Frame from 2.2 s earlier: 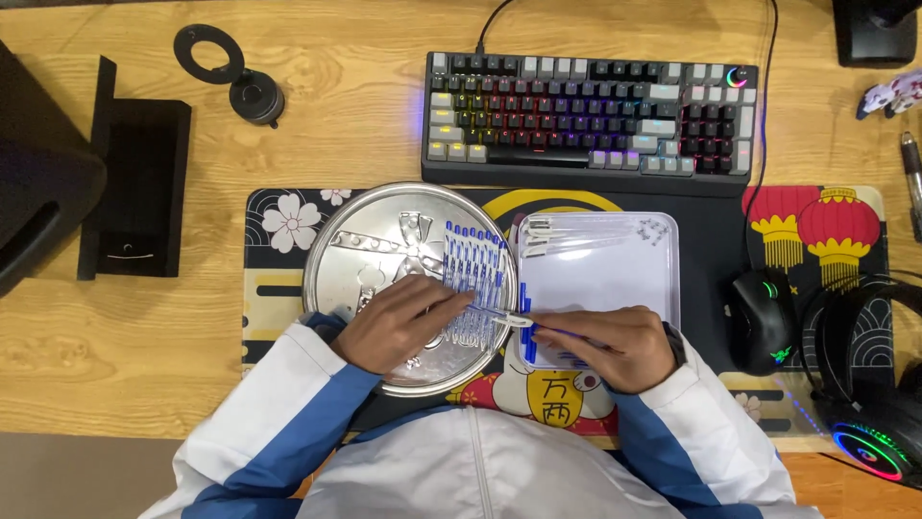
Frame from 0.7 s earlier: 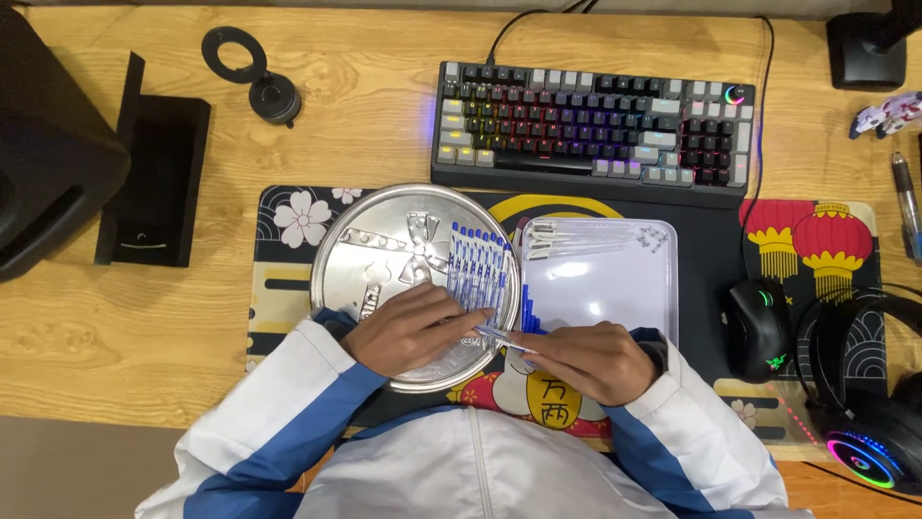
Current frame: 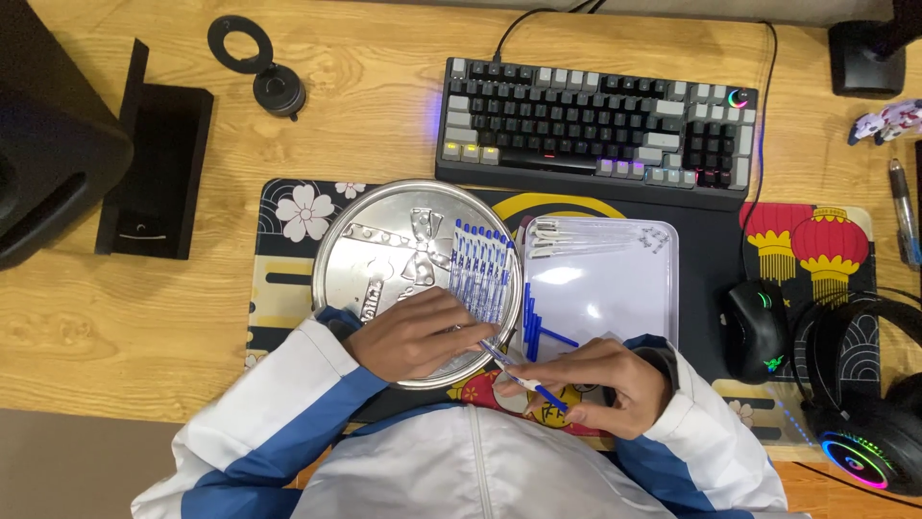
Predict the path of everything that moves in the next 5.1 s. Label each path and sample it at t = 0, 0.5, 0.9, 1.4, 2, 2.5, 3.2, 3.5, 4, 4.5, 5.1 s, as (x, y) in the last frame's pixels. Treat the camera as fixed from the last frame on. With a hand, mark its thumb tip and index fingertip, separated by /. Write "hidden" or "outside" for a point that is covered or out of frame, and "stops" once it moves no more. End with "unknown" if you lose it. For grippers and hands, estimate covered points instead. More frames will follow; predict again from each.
clear pen with white clip: (494, 353) (492, 335) (497, 331) (504, 347) (494, 320) (495, 319) (496, 343) stops
blue pen plunger tube: (550, 398) (557, 361) (580, 359) (573, 347) (565, 332) (555, 334) (557, 353) (558, 363) (567, 350) hidden hidden
left hand: (474, 345)/(495, 330) (473, 333)/(487, 314) (480, 331)/(491, 312) (485, 331)/(502, 322) (471, 320)/(486, 305) (471, 321)/(489, 306) (474, 333)/(493, 318) (476, 331)/(492, 316) (482, 340)/(499, 324) stops
right hand: (564, 408)/(516, 366) (568, 370)/(539, 339) (552, 353)/(526, 323) (546, 385)/(515, 355) (576, 336)/(544, 318) (542, 339)/(532, 324) (548, 374)/(515, 345) (534, 381)/(515, 335) (524, 366)/(507, 336) (552, 368)/(505, 352) (538, 368)/(505, 353)

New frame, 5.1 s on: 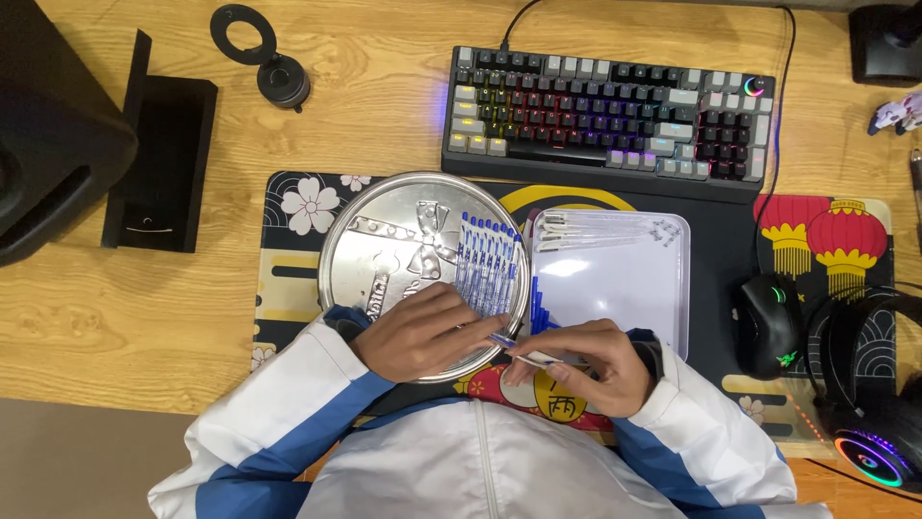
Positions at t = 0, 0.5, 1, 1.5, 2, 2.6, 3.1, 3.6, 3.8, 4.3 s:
clear pen with white clip: (509, 345) (504, 350) (501, 343) (503, 348) (500, 354) (504, 351) (424, 275) (388, 266) stops
left hand: (489, 341)/(509, 324) (487, 344)/(509, 329) (486, 342)/(507, 325) (489, 342)/(511, 328) (484, 341)/(508, 329) (487, 345)/(513, 328) (463, 305)/(478, 255) (446, 273)/(449, 251) (452, 277)/(452, 252) (456, 282)/(453, 251)
right hand: (548, 365)/(514, 350) (546, 386)/(505, 363) (523, 394)/(504, 340) (512, 371)/(495, 353) (542, 396)/(499, 350) (514, 383)/(500, 356) (555, 326)/(545, 296) (560, 310)/(544, 301) stops

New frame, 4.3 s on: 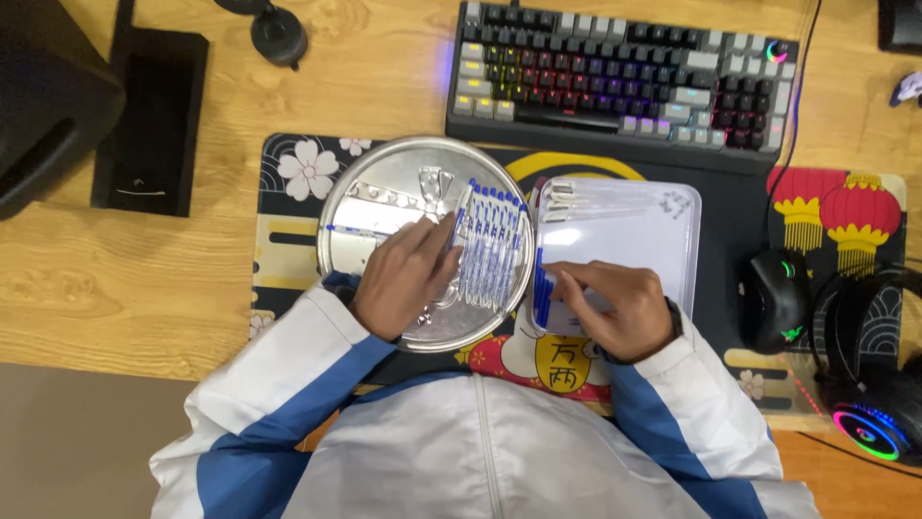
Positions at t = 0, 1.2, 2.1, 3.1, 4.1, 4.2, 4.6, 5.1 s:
clear pen with white clip: (389, 234) (398, 227) (400, 221) (398, 210) (445, 231) (447, 231) (455, 235) (460, 235)
left hand: (459, 250)/(456, 217) (467, 251)/(469, 218) (476, 262)/(478, 232) (394, 215)/(398, 209) (439, 266)/(450, 249) (436, 257)/(445, 225) (455, 279)/(455, 227) (455, 277)/(459, 233)
right hand: (564, 278)/(549, 267) (565, 269)/(552, 260) (560, 271)/(548, 260) (559, 265)/(551, 254) (562, 256)/(557, 254) (563, 257)/(557, 255) (563, 257)/(555, 253) (582, 246)/(578, 239)

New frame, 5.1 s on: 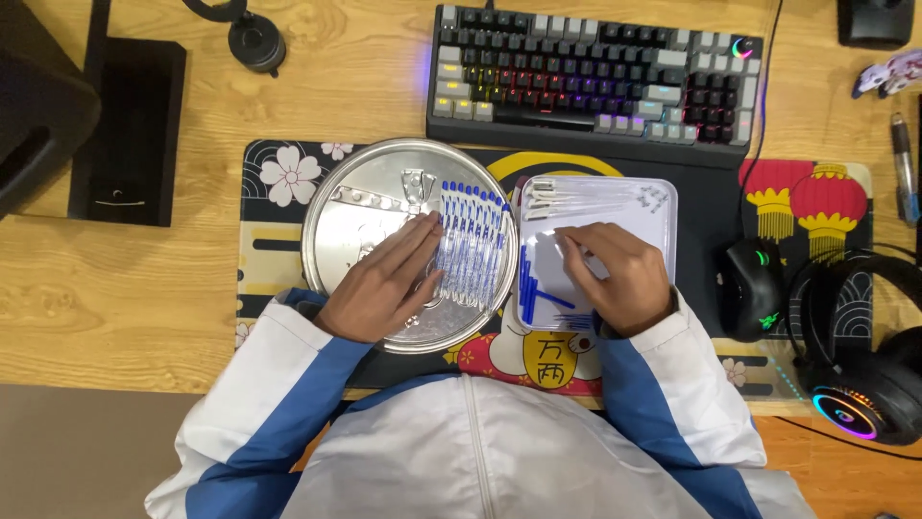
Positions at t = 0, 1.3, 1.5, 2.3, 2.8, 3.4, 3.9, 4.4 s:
clear pen barrel with white clip: (578, 212) (566, 227) (567, 230) (531, 290) (524, 281) (517, 277) stops
left hand: (442, 276)/(445, 233) (450, 248)/(459, 250) (448, 249)/(454, 251) (481, 286)/(498, 269) (479, 274)/(494, 263) (473, 271)/(485, 261) stops
right hand: (565, 241)/(561, 235) (566, 229)/(575, 227) (571, 233)/(576, 230) (576, 310)/(565, 292) (661, 224)/(664, 200) (656, 226)/(661, 211) (662, 216)/(665, 207) (665, 220)/(667, 205)

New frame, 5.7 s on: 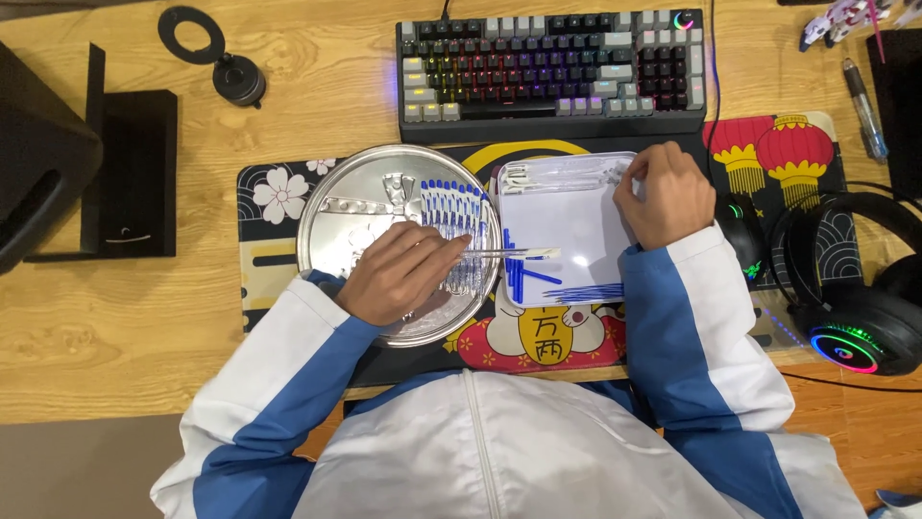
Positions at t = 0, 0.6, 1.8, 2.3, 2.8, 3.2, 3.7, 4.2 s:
clear pen barrel with white clip: (500, 254) (500, 251) (490, 240) (492, 241) (486, 235) (483, 232) (486, 244) (491, 250)
left hand: (457, 259)/(467, 244) (456, 259)/(466, 243) (449, 247)/(458, 233) (449, 249)/(461, 234) (444, 246)/(456, 231) (442, 241)/(452, 229) (443, 245)/(459, 229) (451, 251)/(465, 236)
right hand: (635, 178)/(638, 177) (582, 212)/(587, 226) (554, 240)/(538, 230) (555, 237)/(539, 228) (566, 235)/(547, 224) (561, 238)/(540, 226) (551, 257)/(533, 239) (532, 265)/(518, 253)

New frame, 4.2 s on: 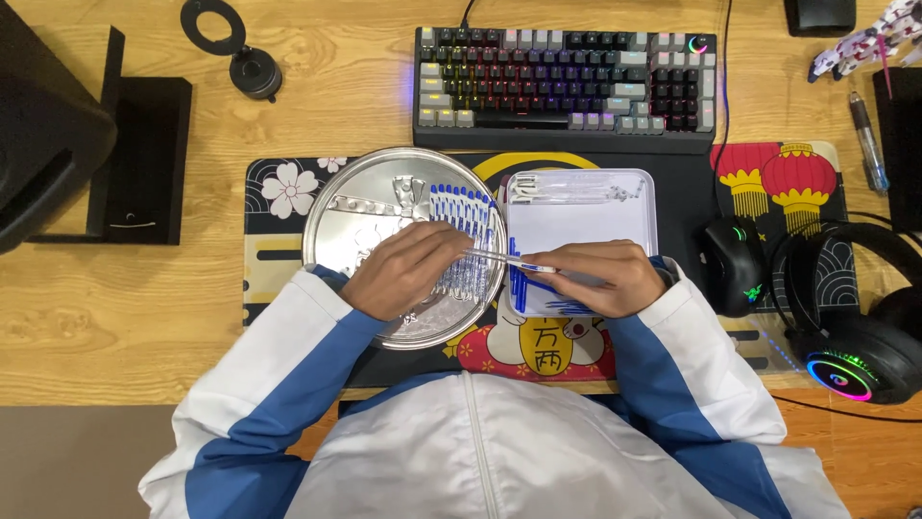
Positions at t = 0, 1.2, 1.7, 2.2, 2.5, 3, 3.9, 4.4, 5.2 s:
clear pen barrel with white clip: (498, 258) (495, 249) (497, 250) (495, 249) (496, 248) (497, 246) (496, 246) (491, 239) (492, 252)
thin blue ink refill: hidden hidden hidden hidden hidden (585, 301) (596, 236) (621, 253) (554, 244)
blue pen plunger tube: (543, 285) (544, 266) (539, 254) stops
right hand: (539, 275)/(526, 262) (557, 280)/(556, 266) (541, 273)/(552, 268) (588, 299)/(589, 281) (588, 308)/(589, 296) (588, 305)/(588, 291) (619, 244)/(585, 242) (619, 255)/(588, 254) (550, 284)/(540, 240)

